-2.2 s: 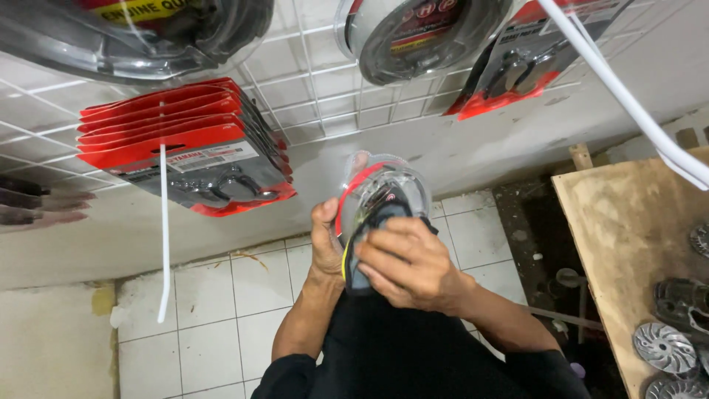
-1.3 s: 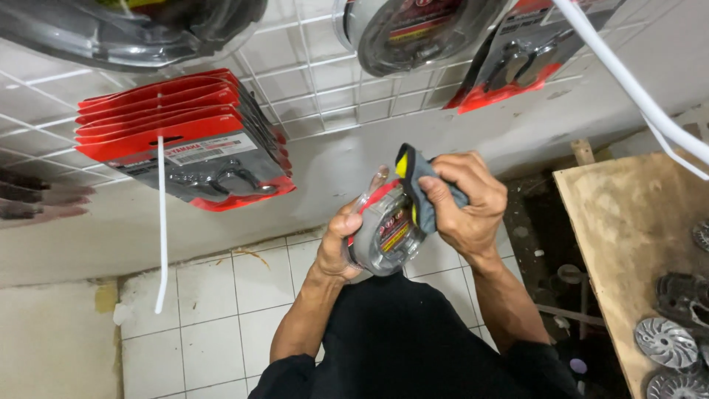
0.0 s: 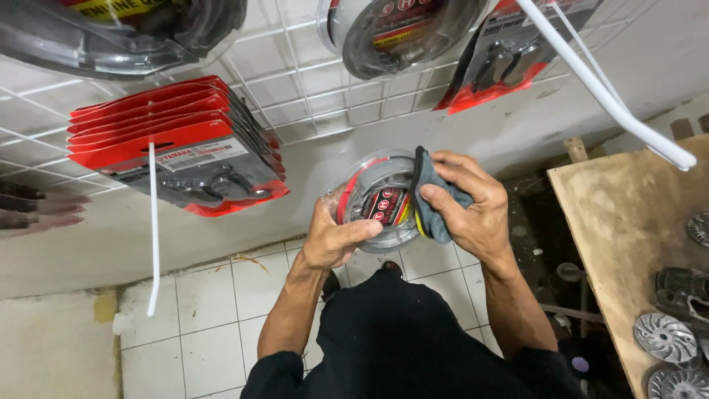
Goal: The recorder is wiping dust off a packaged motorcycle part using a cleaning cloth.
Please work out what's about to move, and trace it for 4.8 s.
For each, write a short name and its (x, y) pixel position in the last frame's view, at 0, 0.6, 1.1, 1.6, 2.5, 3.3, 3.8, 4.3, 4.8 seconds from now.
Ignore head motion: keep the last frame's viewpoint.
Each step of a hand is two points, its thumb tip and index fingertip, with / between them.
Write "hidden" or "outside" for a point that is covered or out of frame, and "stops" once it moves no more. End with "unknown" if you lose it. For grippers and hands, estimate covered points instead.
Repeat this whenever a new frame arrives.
round motorcycle part in clear plastic package: (379, 202) (387, 244) (370, 193) (372, 202) (357, 201) (381, 213) (371, 227) (382, 222) (365, 233)
grey and yellow cleaning cloth: (432, 197) (396, 191) (411, 202) (418, 185) (399, 214) (423, 193) (406, 187) (423, 187) (393, 186)
left hand: (383, 232)/(378, 175) (403, 246)/(397, 228) (388, 221)/(377, 201) (390, 240)/(376, 237) (385, 237)/(331, 195) (395, 248)/(390, 211) (398, 251)/(397, 216) (391, 250)/(389, 223) (390, 246)/(388, 222)
right hand: (419, 187)/(423, 170) (394, 219)/(384, 206) (415, 182)/(403, 178) (410, 177)/(406, 160) (402, 196)/(396, 178) (414, 192)/(412, 176) (405, 205)/(398, 200) (414, 191)/(414, 191) (394, 210)/(380, 200)

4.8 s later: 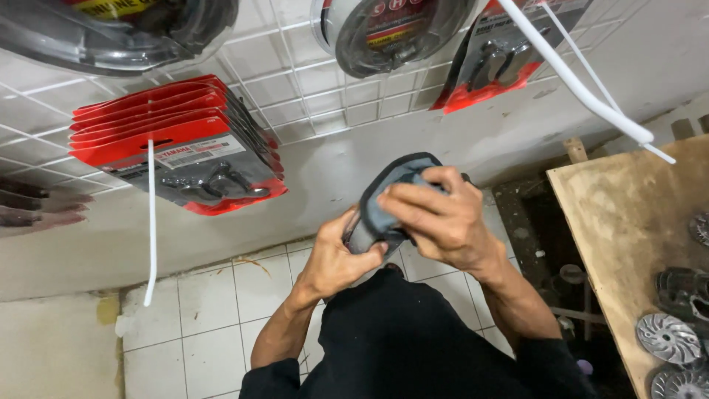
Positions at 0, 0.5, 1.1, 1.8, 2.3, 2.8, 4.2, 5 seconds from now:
round motorcycle part in clear plastic package: (366, 235) (364, 201) (375, 210) (380, 208) (381, 207) (382, 226) (392, 238) (385, 231)
grey and yellow cleaning cloth: (393, 188) (402, 199) (410, 178) (430, 181) (435, 185) (401, 180) (401, 189) (403, 182)
left hand: (390, 247)/(388, 224) (386, 231)/(370, 213) (389, 239)/(379, 217) (385, 237)/(377, 215) (388, 233)/(378, 211) (391, 242)/(384, 219) (398, 251)/(394, 231) (387, 251)/(383, 228)
right hand: (394, 211)/(380, 201) (406, 178)/(394, 174) (401, 180)/(400, 170) (424, 173)/(422, 170) (428, 177)/(426, 176) (404, 186)/(399, 186) (407, 204)/(400, 206) (412, 195)/(406, 198)

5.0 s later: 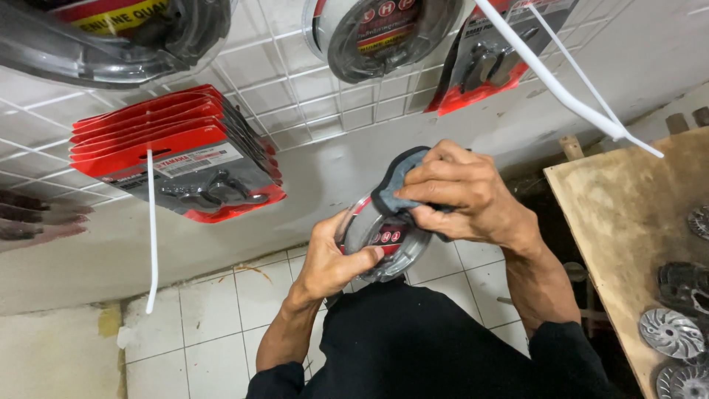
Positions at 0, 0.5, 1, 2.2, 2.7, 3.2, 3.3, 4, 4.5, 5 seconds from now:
round motorcycle part in clear plastic package: (382, 235) (381, 230) (378, 223) (381, 221) (378, 219) (377, 223) (379, 224) (390, 251) (377, 231) (387, 256)
grey and yellow cleaning cloth: (398, 186) (389, 179) (394, 173) (416, 192) (414, 187) (408, 192) (402, 190) (382, 199) (395, 190) (372, 203)
left hand: (385, 255)/(380, 232) (387, 244)/(382, 227) (385, 241)/(379, 222) (387, 240)/(379, 220) (388, 242)/(381, 220) (387, 244)/(382, 220) (388, 243)/(383, 219) (387, 252)/(383, 232) (386, 245)/(384, 225) (387, 252)/(379, 238)
right hand: (407, 199)/(402, 202) (396, 195)/(392, 197) (402, 184)/(397, 187) (411, 192)/(406, 184) (411, 182)/(399, 174) (409, 193)/(398, 182) (408, 194)/(394, 184) (384, 220)/(375, 216) (397, 197)/(393, 196) (380, 225)/(370, 220)

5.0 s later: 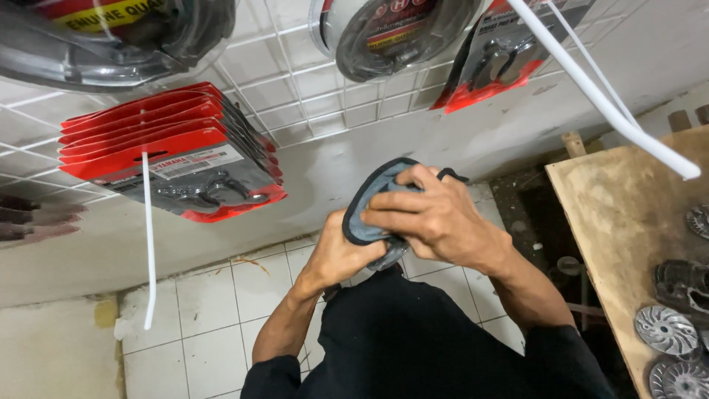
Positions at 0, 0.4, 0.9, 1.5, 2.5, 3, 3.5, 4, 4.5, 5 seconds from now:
round motorcycle part in clear plastic package: (388, 253) (357, 195) (369, 204) (372, 209) (373, 206) (378, 217) (381, 232) (364, 210) (355, 205) (358, 218)
grey and yellow cleaning cloth: (374, 199) (401, 206) (423, 204) (416, 175) (426, 183) (404, 175) (395, 183) (416, 183) (387, 205) (401, 197)
left hand: (388, 249)/(380, 234) (368, 225)/(353, 200) (380, 243)/(372, 194) (377, 239)/(372, 222) (382, 231)/(373, 214) (387, 235)/(380, 213) (387, 244)/(386, 225) (376, 227)/(369, 197) (384, 251)/(374, 212) (366, 238)/(356, 204)
right hand: (382, 223)/(371, 218) (407, 190)/(394, 168) (407, 204)/(414, 174) (413, 177)/(408, 172) (409, 191)/(416, 171) (403, 181)/(401, 175) (398, 192)/(397, 185) (401, 193)/(408, 184) (389, 237)/(372, 223) (398, 190)/(397, 168)

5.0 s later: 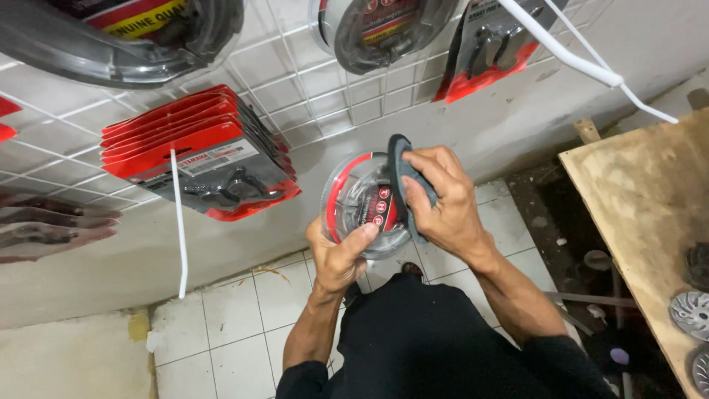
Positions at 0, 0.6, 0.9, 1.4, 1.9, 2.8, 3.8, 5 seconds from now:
round motorcycle part in clear plastic package: (367, 205) (366, 181) (362, 181) (367, 177) (369, 195) (407, 242) (375, 193) (379, 209)
grey and yellow cleaning cloth: (407, 184) (468, 206) (403, 174) (391, 183) (459, 153) (398, 201) (399, 156) (397, 167)
left hand: (375, 223)/(364, 192) (345, 201)/(333, 164) (362, 211)/(357, 179) (369, 213)/(364, 177) (343, 213)/(343, 183) (404, 248)/(405, 213) (373, 210)/(370, 185) (392, 219)/(388, 207)
right hand: (403, 178)/(400, 157) (486, 200)/(476, 187) (395, 195)/(383, 182) (375, 222)/(367, 214) (459, 130)/(456, 121) (381, 202)/(383, 197) (399, 152)/(394, 145) (403, 168)/(392, 154)

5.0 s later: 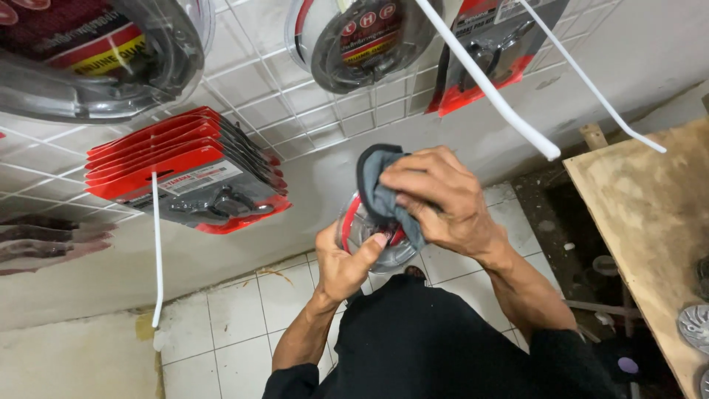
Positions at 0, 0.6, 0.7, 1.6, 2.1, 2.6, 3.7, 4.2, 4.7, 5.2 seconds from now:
round motorcycle part in clear plastic package: (371, 231) (362, 214) (362, 209) (374, 221) (380, 219) (377, 239) (395, 270) (369, 217) (381, 220) (378, 223)
grey and yellow cleaning cloth: (385, 191) (408, 189) (412, 199) (399, 181) (401, 179) (383, 198) (362, 221) (407, 185) (406, 178) (394, 181)
left hand: (384, 241)/(380, 228) (365, 230)/(362, 211) (365, 229)/(358, 210) (382, 236)/(374, 231) (394, 235)/(388, 225) (391, 246)/(384, 236) (408, 256)/(395, 238) (380, 232)/(373, 222) (398, 237)/(392, 223) (388, 235)/(382, 228)
right hand: (392, 192)/(381, 178) (412, 179)/(400, 172) (417, 188)/(406, 179) (407, 180)/(396, 173) (410, 179)/(399, 169) (396, 205)/(385, 198) (380, 238)/(367, 238) (415, 174)/(402, 170) (417, 176)/(403, 169) (408, 182)/(395, 174)

